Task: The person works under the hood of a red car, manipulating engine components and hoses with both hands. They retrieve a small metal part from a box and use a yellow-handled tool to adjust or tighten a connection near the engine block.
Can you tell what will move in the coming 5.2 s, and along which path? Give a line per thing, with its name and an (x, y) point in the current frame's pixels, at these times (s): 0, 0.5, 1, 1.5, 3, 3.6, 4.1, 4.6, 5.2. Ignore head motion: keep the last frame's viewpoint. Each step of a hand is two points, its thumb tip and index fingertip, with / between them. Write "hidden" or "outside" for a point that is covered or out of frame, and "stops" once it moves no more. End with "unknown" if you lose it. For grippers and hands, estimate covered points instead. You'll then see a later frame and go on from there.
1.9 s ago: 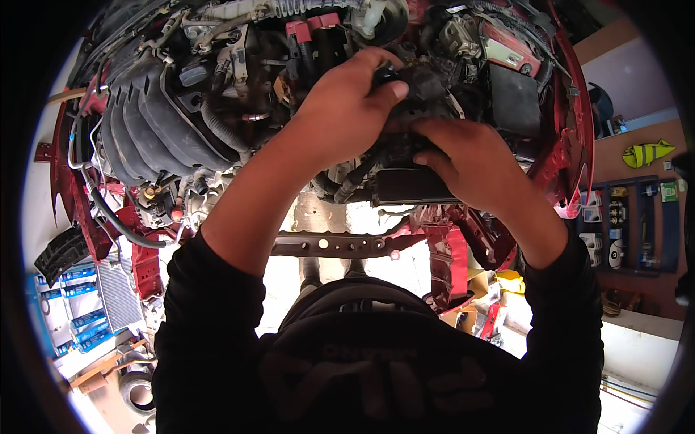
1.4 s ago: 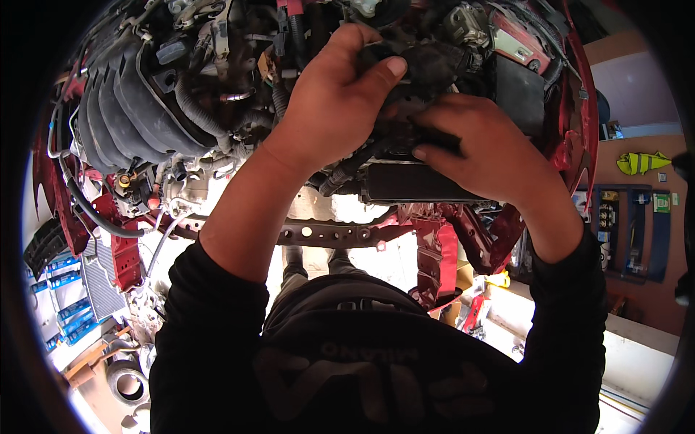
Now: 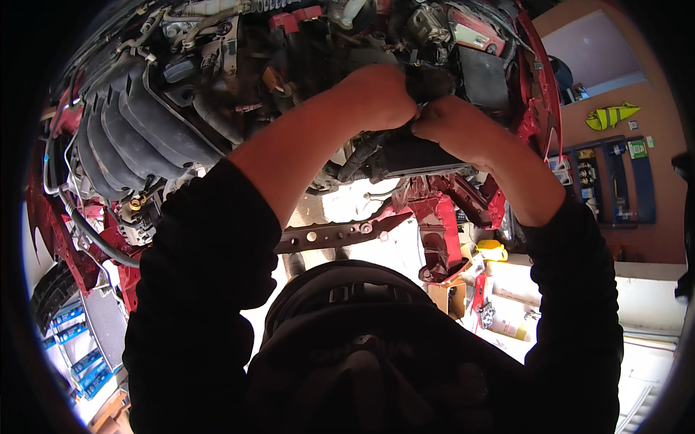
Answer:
black multi-pin harness connector: (430, 84) (433, 84) (433, 81) (416, 66) (403, 73) (404, 71) (419, 82) (424, 93) (424, 98)
left hand: (413, 120)/(390, 101) (409, 113)/(397, 105) (422, 108)/(403, 105) (418, 88)/(403, 91) (400, 104)/(395, 94) (403, 95)/(394, 87) (415, 102)/(407, 90) (416, 119)/(406, 103) (415, 124)/(393, 112)
right hand: (416, 131)/(424, 137) (406, 129)/(421, 127) (395, 123)/(418, 128) (389, 128)/(407, 125) (428, 66)/(441, 63) (428, 127)/(414, 103) (433, 132)/(429, 111) (437, 133)/(427, 124) (429, 136)/(420, 126)

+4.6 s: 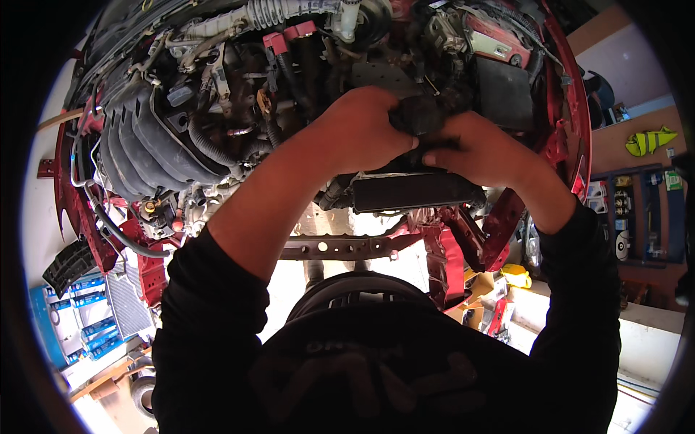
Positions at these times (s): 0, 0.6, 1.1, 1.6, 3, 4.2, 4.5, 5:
black multi-pin harness connector: (418, 115) (422, 120) (403, 87) (414, 103) (426, 125) (451, 133) hidden hidden
left hand: (406, 145)/(401, 126) (408, 150)/(388, 135) (408, 116)/(401, 88) (412, 144)/(400, 127) (416, 155)/(425, 111) (442, 152)/(424, 132) (444, 156)/(423, 138) (422, 154)/(398, 140)
right hand: (429, 162)/(423, 149) (424, 164)/(416, 152) (423, 157)/(421, 133) (427, 155)/(440, 142) (462, 141)/(448, 98) (453, 161)/(455, 148) (451, 145)/(457, 164) (432, 148)/(427, 166)

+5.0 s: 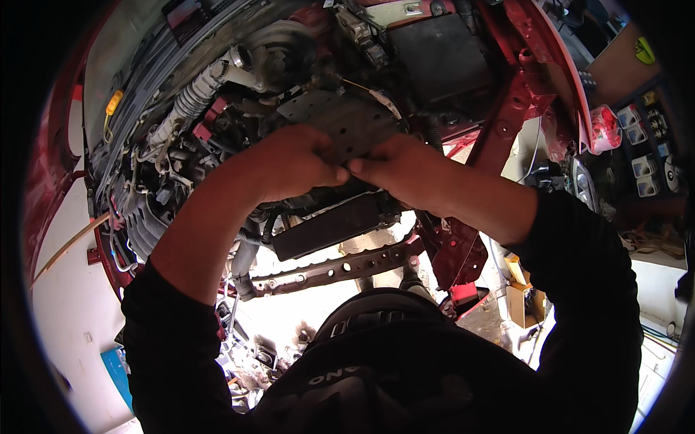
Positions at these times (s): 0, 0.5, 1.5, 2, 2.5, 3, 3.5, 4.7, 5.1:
battery terminal fuse block with red cover: (210, 119) (210, 119) (210, 119) (210, 119) (210, 119) (210, 119) (210, 119) (219, 114) (257, 100)
tan wired plug: (217, 181) (217, 181) (217, 181) (217, 181) (217, 181) (217, 181) (217, 181) (205, 196) (204, 187)
left hand: (340, 181)/(321, 173) (348, 181)/(324, 176) (337, 172)/(310, 187) (325, 177)/(303, 180) (314, 183)/(304, 169) (227, 260)/(219, 252) (248, 235)/(240, 219) (254, 229)/(244, 221) (237, 208)/(245, 215)
right hand: (352, 167)/(365, 183) (361, 169)/(375, 175) (391, 125)/(399, 121) (386, 142)/(387, 130) (393, 145)/(389, 132) (407, 143)/(400, 133) (314, 127)/(317, 117) (226, 138)/(241, 130) (255, 112)/(270, 101)

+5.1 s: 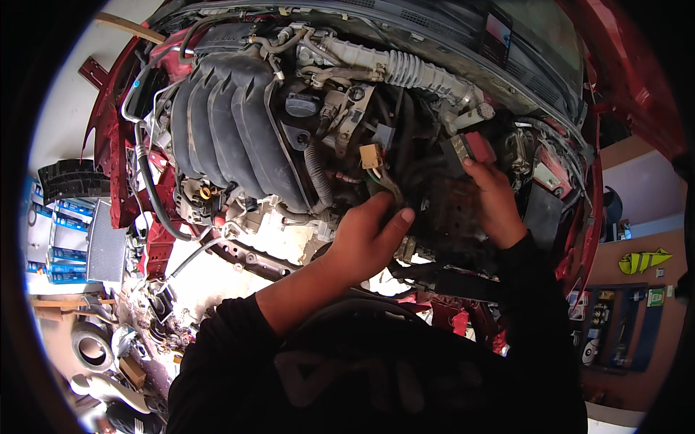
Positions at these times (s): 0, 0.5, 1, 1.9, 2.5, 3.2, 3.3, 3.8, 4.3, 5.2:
battery terminal fuse block with red cover: (468, 151) (466, 153) (427, 120) (479, 170) (466, 165) stops
tan wired plug: (370, 156) (373, 153) (330, 182) (364, 160) (384, 146) (405, 143) (418, 148) hidden hidden hidden
left hand: (409, 214)/(392, 219) (401, 204)/(400, 210) (378, 248)/(381, 241) (405, 223)/(392, 228) (409, 172)/(411, 193) (429, 145)/(420, 150) (437, 154)/(426, 154) (445, 173)/(432, 157) stops
right hand: (468, 161)/(463, 154) (469, 161)/(461, 157) (459, 160)/(465, 146) (484, 189)/(469, 149) (465, 188)/(465, 141) (480, 159)/(473, 144) (482, 160)/(474, 145) (486, 157)/(477, 141) (485, 159)/(474, 143) (481, 158)/(472, 144)

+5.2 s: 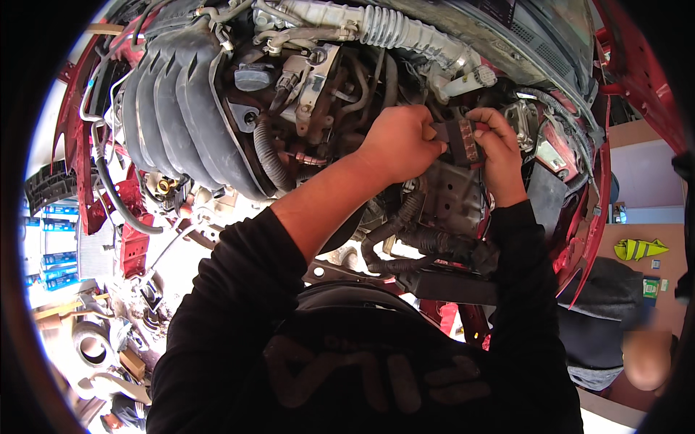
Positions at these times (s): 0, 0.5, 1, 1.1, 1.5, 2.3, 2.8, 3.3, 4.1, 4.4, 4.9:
battery terminal fuse block with red cover: (462, 141) (458, 139) (453, 133) (449, 131) (442, 123) (445, 130) (446, 130) (447, 130) (444, 132) (442, 132) (447, 136)
tan wired plug: hidden (404, 126) (390, 130) (389, 136) (415, 147) (429, 152) (429, 146) (430, 146) (430, 148) (429, 148) (434, 152)
left hand: (440, 150)/(424, 132) (402, 145)/(391, 127) (395, 138)/(387, 127) (391, 143)/(387, 134) (398, 155)/(403, 143) (426, 161)/(420, 151) (427, 155)/(407, 129) (425, 153)/(410, 139) (423, 152)/(421, 155) (424, 149)/(422, 153) (415, 135)/(414, 146)
right hand: (478, 132)/(467, 115) (473, 129)/(463, 112) (466, 129)/(459, 111) (464, 125)/(456, 107) (454, 113)/(442, 100) (457, 116)/(448, 101) (460, 121)/(449, 105) (461, 118)/(452, 105) (461, 120)/(450, 105) (459, 119)/(449, 104) (462, 127)/(449, 108)

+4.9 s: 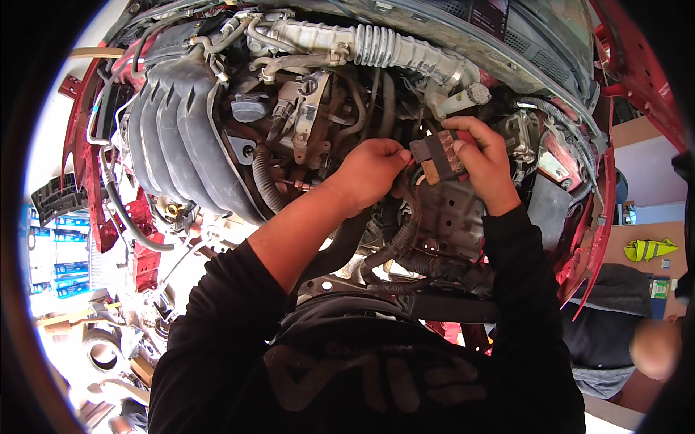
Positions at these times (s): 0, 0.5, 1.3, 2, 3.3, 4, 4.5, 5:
battery terminal fuse block with red cover: (444, 155) (443, 158) (443, 153) (429, 131) (418, 132) (434, 133) (445, 135) (411, 133)
tan wired plug: (431, 171) (429, 175) (428, 173) (417, 150) (406, 156) hidden hidden hidden
left hand: (412, 156)/(412, 166) (415, 157)/(410, 167) (428, 161)/(429, 174) (401, 226)/(387, 224) (407, 223)/(391, 226) (384, 170)/(396, 165) (438, 153)/(398, 149) (435, 126)/(404, 146)
right hand: (459, 145)/(445, 126) (459, 147)/(446, 130) (461, 143)/(446, 127) (434, 122)/(427, 106) (420, 138)/(416, 110) (405, 179)/(411, 152) (456, 157)/(439, 115) (409, 164)/(440, 157)

